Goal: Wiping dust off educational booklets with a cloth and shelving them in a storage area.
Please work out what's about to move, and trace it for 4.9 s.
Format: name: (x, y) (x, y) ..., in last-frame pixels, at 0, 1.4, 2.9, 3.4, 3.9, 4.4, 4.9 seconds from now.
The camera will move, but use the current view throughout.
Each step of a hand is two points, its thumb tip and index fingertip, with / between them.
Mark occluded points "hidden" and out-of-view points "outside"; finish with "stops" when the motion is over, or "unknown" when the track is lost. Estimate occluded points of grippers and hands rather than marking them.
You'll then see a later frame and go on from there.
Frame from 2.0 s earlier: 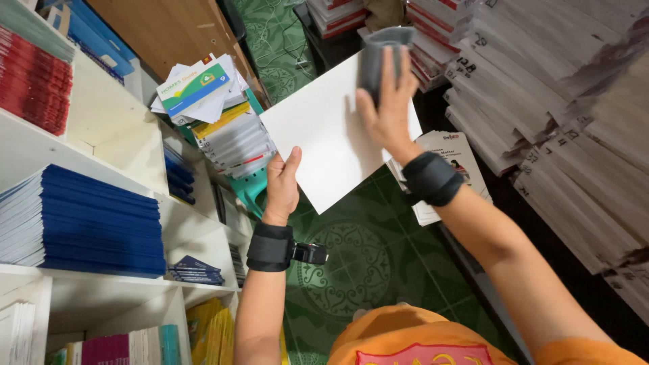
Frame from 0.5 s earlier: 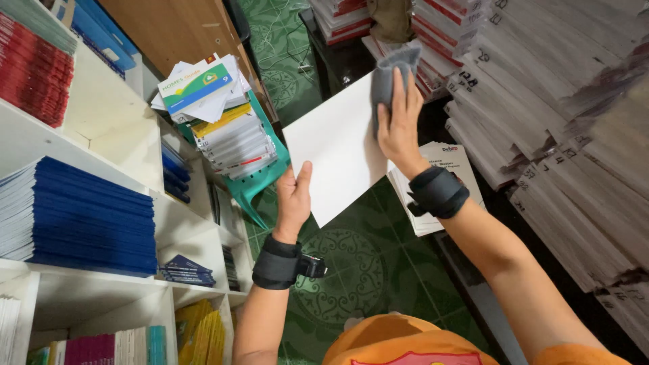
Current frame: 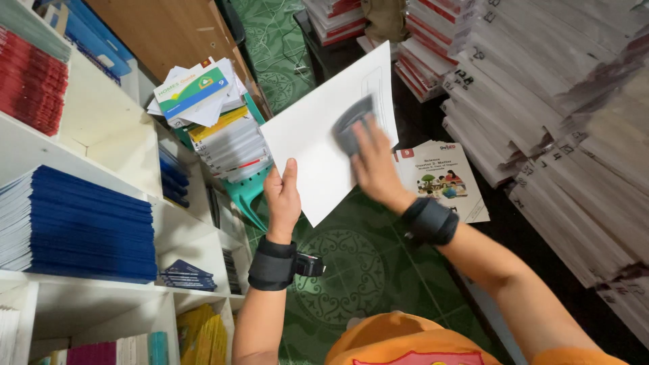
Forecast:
white science booklet: (333, 132) (338, 123) (360, 145) (349, 127) (359, 120) (350, 106) (369, 114)
gray cloth: (355, 125) (400, 153) (347, 75) (357, 81) (401, 78) (397, 141) (425, 175)
left hand: (292, 162)/(294, 150) (305, 156)/(275, 143) (329, 167)/(329, 155) (318, 154)/(324, 145) (327, 149)/(334, 139) (326, 142)/(332, 135) (350, 148)/(354, 144)
right hand: (356, 157)/(358, 122) (387, 138)/(385, 121) (338, 115)/(347, 71) (354, 123)/(359, 81) (391, 110)/(401, 75) (392, 171)/(395, 141) (413, 190)/(421, 169)

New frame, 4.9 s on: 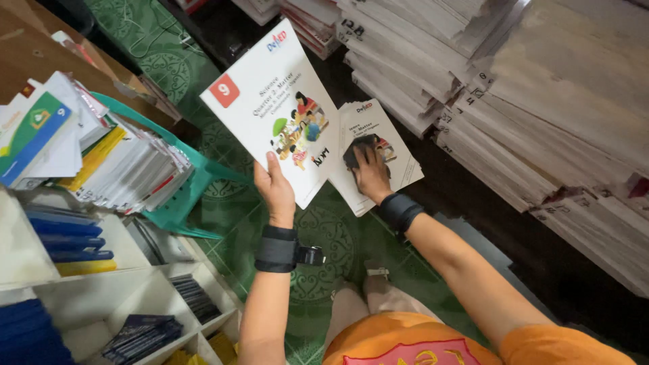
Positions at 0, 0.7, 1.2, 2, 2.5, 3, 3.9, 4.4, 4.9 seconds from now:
white science booklet: (279, 112) (264, 114) (207, 215) outside outside outside outside outside outside
gray cloth: (361, 152) (387, 200) stops
left hand: (270, 155)/(274, 148) (271, 158)/(242, 151) (162, 283)/(138, 274) outside outside outside outside outside outside
right hand: (354, 170)/(356, 146) (334, 162)/(338, 134) (297, 198)/(282, 166) outside outside outside outside outside outside

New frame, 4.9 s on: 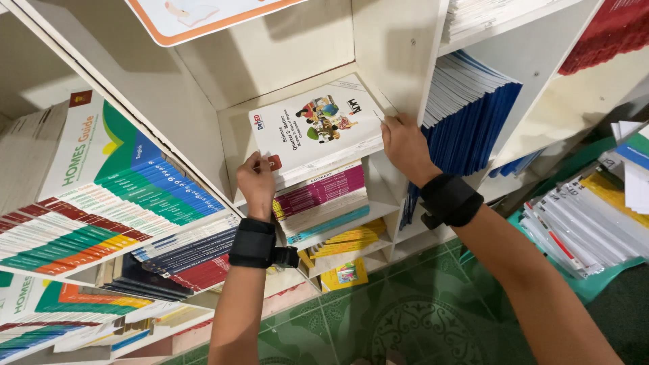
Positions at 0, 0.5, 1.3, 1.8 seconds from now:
white science booklet: (316, 124) (332, 130) (332, 130) hidden
left hand: (263, 157)/(259, 153) (328, 169)/(324, 154) (640, 317)/outside outside
right hand: (383, 126)/(386, 121) (429, 158)/(431, 144) outside outside

